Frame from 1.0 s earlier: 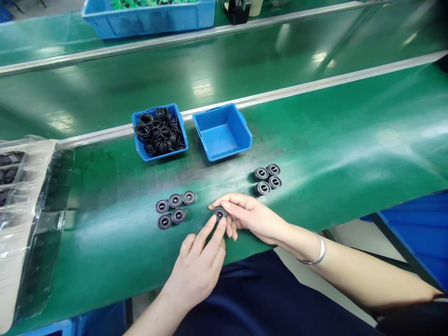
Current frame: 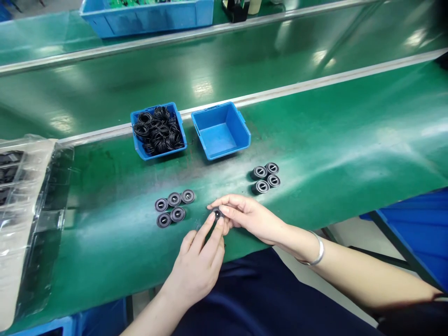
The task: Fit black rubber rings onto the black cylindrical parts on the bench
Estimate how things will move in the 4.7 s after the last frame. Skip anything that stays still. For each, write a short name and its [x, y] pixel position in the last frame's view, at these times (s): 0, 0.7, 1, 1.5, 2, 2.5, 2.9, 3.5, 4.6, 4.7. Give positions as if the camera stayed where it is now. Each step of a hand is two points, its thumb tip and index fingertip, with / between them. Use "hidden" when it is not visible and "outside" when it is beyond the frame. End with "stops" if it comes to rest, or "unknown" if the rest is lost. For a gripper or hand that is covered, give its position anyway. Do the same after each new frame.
black cylindrical part: [218, 214] [219, 212] [201, 210] [191, 210] stops
black cylindrical part: [261, 187] [261, 187] [261, 187] [261, 187] [256, 191] [249, 195] [227, 209] stops
bunch of black rubber rings: hidden hidden hidden hidden [208, 253] [215, 245] [214, 242] [207, 250] hidden hidden
left hand: [218, 249]/[225, 236] [215, 246]/[226, 236] [206, 245]/[213, 233] [194, 242]/[200, 233] [204, 251]/[215, 244] [211, 243]/[221, 233] [211, 240]/[220, 228] [209, 242]/[220, 230] [219, 240]/[230, 228] [219, 241]/[230, 230]
right hand: [219, 209]/[212, 209] [220, 212]/[212, 209] [207, 208]/[204, 204] [203, 206]/[200, 201] [251, 204]/[243, 198] [254, 204]/[246, 197] [230, 238]/[227, 236] [233, 220]/[241, 228] [224, 203]/[223, 204] [221, 204]/[222, 205]

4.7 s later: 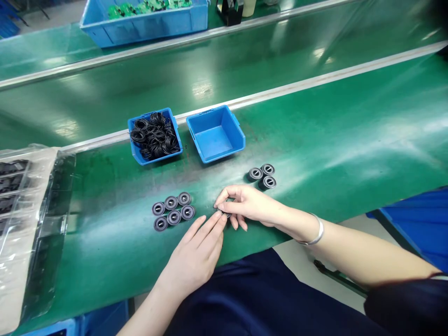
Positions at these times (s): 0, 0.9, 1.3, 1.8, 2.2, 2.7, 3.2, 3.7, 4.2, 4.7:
black cylindrical part: [223, 209] [222, 217] [220, 216] [221, 216] [219, 215] [220, 213] [218, 213] [220, 213] [197, 195] [197, 194]
left hand: [215, 244]/[226, 233] [222, 252]/[229, 238] [220, 251]/[229, 237] [220, 250]/[228, 240] [217, 250]/[227, 238] [218, 251]/[227, 238] [217, 250]/[226, 236] [219, 249]/[225, 237] [206, 245]/[215, 235] [205, 242]/[214, 237]
right hand: [216, 207]/[218, 208] [225, 212]/[214, 209] [220, 211]/[214, 213] [218, 211]/[216, 211] [219, 210]/[216, 208] [221, 206]/[216, 207] [219, 206]/[211, 209] [217, 209]/[212, 210] [199, 187]/[191, 189] [273, 185]/[271, 174]

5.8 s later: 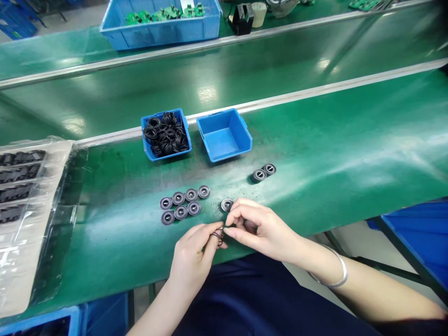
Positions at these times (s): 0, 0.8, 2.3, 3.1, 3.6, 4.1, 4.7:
left hand: [215, 234]/[224, 226] [220, 235]/[230, 227] [223, 240]/[231, 231] [228, 246]/[235, 235] [224, 243]/[232, 234] stops
right hand: [229, 232]/[231, 232] [232, 202]/[236, 207] [227, 200]/[218, 203] [230, 205]/[219, 207] [231, 201]/[219, 205] [232, 207]/[219, 204] [226, 203]/[221, 203]

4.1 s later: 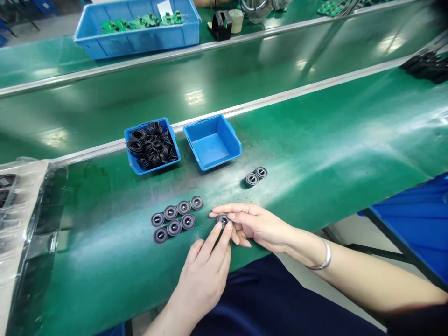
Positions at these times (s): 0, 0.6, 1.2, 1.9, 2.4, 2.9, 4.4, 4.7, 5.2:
black cylindrical part: [223, 221] [222, 223] [222, 225] [223, 225] [222, 225] [222, 224] [200, 215] stops
black cylindrical part: [251, 179] [251, 179] [251, 179] [251, 179] [251, 179] [251, 179] [251, 180] [234, 212] [232, 219]
bunch of black rubber rings: hidden hidden hidden hidden hidden hidden [217, 261] [220, 255] [225, 250]
left hand: [223, 257]/[232, 243] [221, 258]/[232, 244] [222, 260]/[232, 246] [222, 260]/[231, 247] [222, 259]/[231, 247] [219, 264]/[230, 247] [214, 259]/[223, 255] [216, 253]/[225, 249] [222, 250]/[229, 241]
right hand: [227, 217]/[214, 215] [220, 213]/[215, 213] [221, 215]/[219, 212] [220, 209]/[217, 212] [221, 210]/[218, 214] [220, 216]/[219, 214] [251, 186]/[246, 176] [241, 209]/[233, 203] [231, 249]/[235, 252]

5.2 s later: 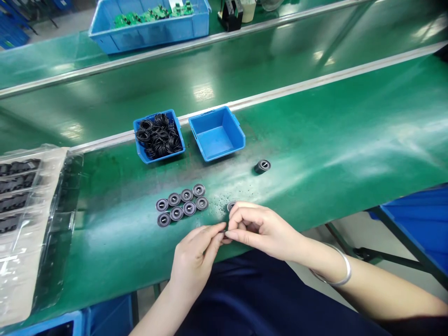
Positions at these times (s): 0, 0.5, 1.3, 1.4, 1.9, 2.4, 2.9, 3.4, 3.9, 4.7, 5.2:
black cylindrical part: [231, 208] [231, 208] [231, 208] [231, 208] [234, 207] [233, 210] [232, 212] [231, 212] [231, 213] [232, 213] [234, 217]
bunch of black rubber rings: [223, 235] [227, 234] [229, 244] [231, 244] hidden hidden hidden hidden hidden hidden hidden
left hand: [220, 235]/[228, 228] [221, 234]/[229, 226] [222, 238]/[232, 232] [225, 238]/[234, 232] [227, 237]/[235, 228] [226, 243]/[234, 233] [229, 247]/[235, 237] [228, 244]/[236, 236] [230, 244]/[238, 235] [229, 241]/[239, 234] [228, 245]/[236, 240]
right hand: [228, 234]/[233, 238] [239, 229]/[241, 236] [238, 203]/[243, 209] [238, 202]/[243, 209] [233, 201]/[234, 201] [228, 205]/[227, 204] [239, 211]/[227, 205] [232, 206]/[221, 206] [236, 209]/[222, 204] [235, 205]/[222, 206] [232, 208]/[220, 211]

